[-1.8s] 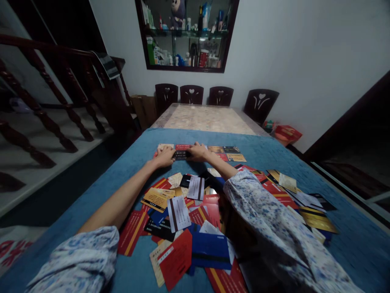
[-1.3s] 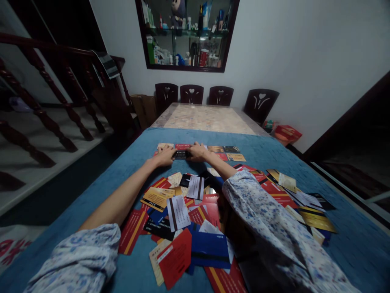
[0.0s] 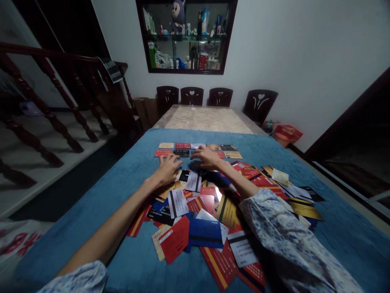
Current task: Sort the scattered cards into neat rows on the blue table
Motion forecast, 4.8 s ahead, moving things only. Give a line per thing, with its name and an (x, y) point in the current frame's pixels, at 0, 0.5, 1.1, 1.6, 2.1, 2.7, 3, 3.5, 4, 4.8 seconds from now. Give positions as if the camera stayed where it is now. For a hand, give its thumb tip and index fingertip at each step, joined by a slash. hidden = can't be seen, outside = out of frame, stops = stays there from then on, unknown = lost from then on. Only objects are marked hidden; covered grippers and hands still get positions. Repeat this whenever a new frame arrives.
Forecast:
white card with magnetic stripe: (194, 181) (194, 181) (189, 179) (189, 176) (189, 175) (188, 169) stops
left hand: (178, 170)/(184, 164) (182, 177)/(191, 175) (181, 178)/(189, 179) (187, 183)/(186, 180) (184, 180)/(184, 181) (179, 170)/(183, 172) (177, 171)/(184, 165) (178, 173)/(184, 164) (179, 173)/(184, 163) (182, 175)/(185, 164)
right hand: (195, 163)/(190, 161) (198, 175)/(191, 174) (200, 178)/(189, 177) (198, 179)/(192, 174) (197, 179)/(193, 175) (198, 169)/(193, 169) (197, 168)/(192, 162) (197, 169)/(191, 162) (198, 170)/(190, 161) (195, 175)/(191, 162)

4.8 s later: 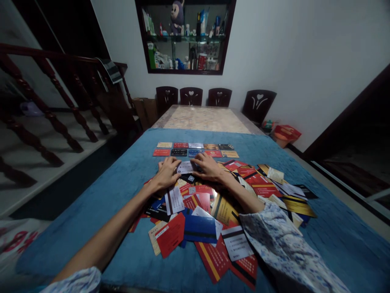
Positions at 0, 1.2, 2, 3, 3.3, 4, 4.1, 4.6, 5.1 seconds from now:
white card with magnetic stripe: (185, 167) (195, 149) (196, 144) stops
left hand: (179, 174)/(183, 163) (187, 155)/(191, 151) (190, 148)/(191, 147) (189, 149)/(191, 149) (189, 149)/(191, 149) (186, 152)/(190, 150) (185, 154)/(190, 151) (180, 165)/(186, 162) (176, 175)/(184, 171)
right hand: (192, 173)/(189, 161) (201, 156)/(201, 151) (202, 149)/(201, 145) (202, 149)/(201, 147) (202, 150)/(201, 147) (202, 147)/(198, 145) (201, 148)/(197, 146) (197, 158)/(193, 158) (193, 173)/(189, 170)

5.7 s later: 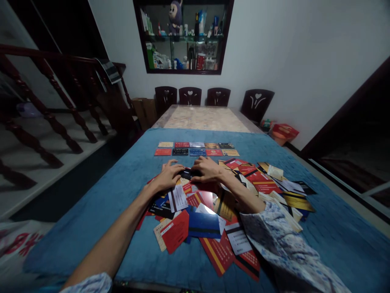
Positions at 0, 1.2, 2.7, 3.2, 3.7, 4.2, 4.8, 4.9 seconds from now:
black card with QR code: (187, 173) (187, 168) (186, 164) (185, 166) (183, 165) stops
left hand: (179, 175)/(187, 171) (177, 165)/(181, 166) (178, 166)/(182, 163) (178, 165)/(179, 167) (173, 166)/(175, 166) (171, 168)/(173, 168) (171, 168)/(175, 163) (171, 168)/(175, 161)
right hand: (191, 181)/(192, 174) (196, 169)/(196, 170) (188, 162)/(187, 161) (190, 165)/(188, 164) (195, 165)/(190, 164) (194, 165)/(188, 162) (194, 170)/(187, 161) (194, 170)/(187, 161)

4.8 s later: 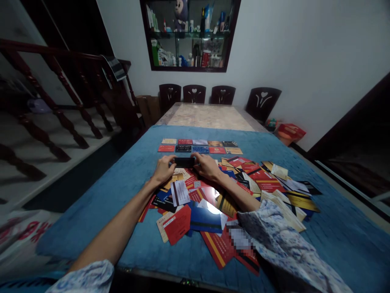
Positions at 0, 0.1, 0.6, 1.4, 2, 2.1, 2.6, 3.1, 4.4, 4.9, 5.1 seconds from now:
black card with QR code: (185, 162) (184, 162) (184, 162) (184, 162) (166, 158) (164, 157) stops
left hand: (174, 164)/(178, 159) (174, 164)/(178, 157) (174, 164)/(178, 157) (174, 168)/(179, 157) (160, 163)/(164, 154) (158, 163)/(162, 154) (156, 162)/(160, 156) (156, 161)/(158, 157) (165, 166)/(169, 166) (169, 168)/(172, 172) (167, 168)/(173, 171)
right hand: (197, 166)/(190, 158) (196, 167)/(190, 157) (193, 169)/(189, 156) (190, 169)/(189, 157) (174, 165)/(174, 155) (172, 165)/(173, 155) (168, 162)/(170, 156) (167, 162)/(170, 157) (180, 176)/(176, 177) (179, 186)/(171, 186) (180, 182)/(174, 178)

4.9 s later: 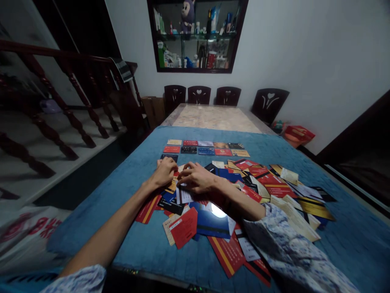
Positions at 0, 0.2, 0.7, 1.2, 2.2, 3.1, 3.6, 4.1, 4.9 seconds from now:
white card with magnetic stripe: (184, 194) (184, 188) (183, 178) (185, 177) (187, 168) (190, 164) (188, 163) (185, 168) (184, 167)
left hand: (174, 169)/(178, 173) (173, 169)/(178, 172) (182, 180)/(180, 178) (182, 183)/(182, 179) (175, 168)/(180, 169) (180, 170)/(184, 172) (179, 165)/(183, 165) (181, 167)/(183, 168) (177, 169)/(181, 163)
right hand: (185, 188)/(177, 187) (186, 184)/(180, 180) (188, 179)/(188, 174) (192, 182)/(188, 173) (195, 170)/(197, 172) (196, 159)/(195, 159) (191, 159)/(188, 157) (186, 164)/(185, 163) (196, 169)/(189, 161)

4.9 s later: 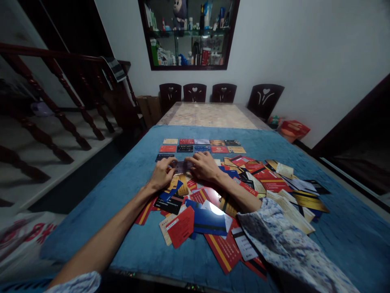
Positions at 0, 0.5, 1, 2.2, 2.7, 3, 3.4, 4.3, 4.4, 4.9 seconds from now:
white card with magnetic stripe: (180, 167) (180, 164) (184, 161) (200, 142) stops
left hand: (173, 168)/(177, 163) (172, 168)/(176, 160) (177, 169)/(181, 157) (194, 147)/(196, 143) (196, 144)/(197, 141) (196, 144)/(197, 142) (195, 145)/(197, 143) (194, 143)/(198, 140) (194, 143)/(198, 141) (193, 152)/(198, 149)
right hand: (193, 168)/(185, 161) (191, 170)/(183, 158) (194, 168)/(190, 155) (208, 148)/(207, 144) (208, 144)/(206, 141) (208, 145)/(206, 142) (208, 145)/(204, 141) (208, 144)/(204, 138) (209, 143)/(204, 138) (210, 150)/(205, 147)

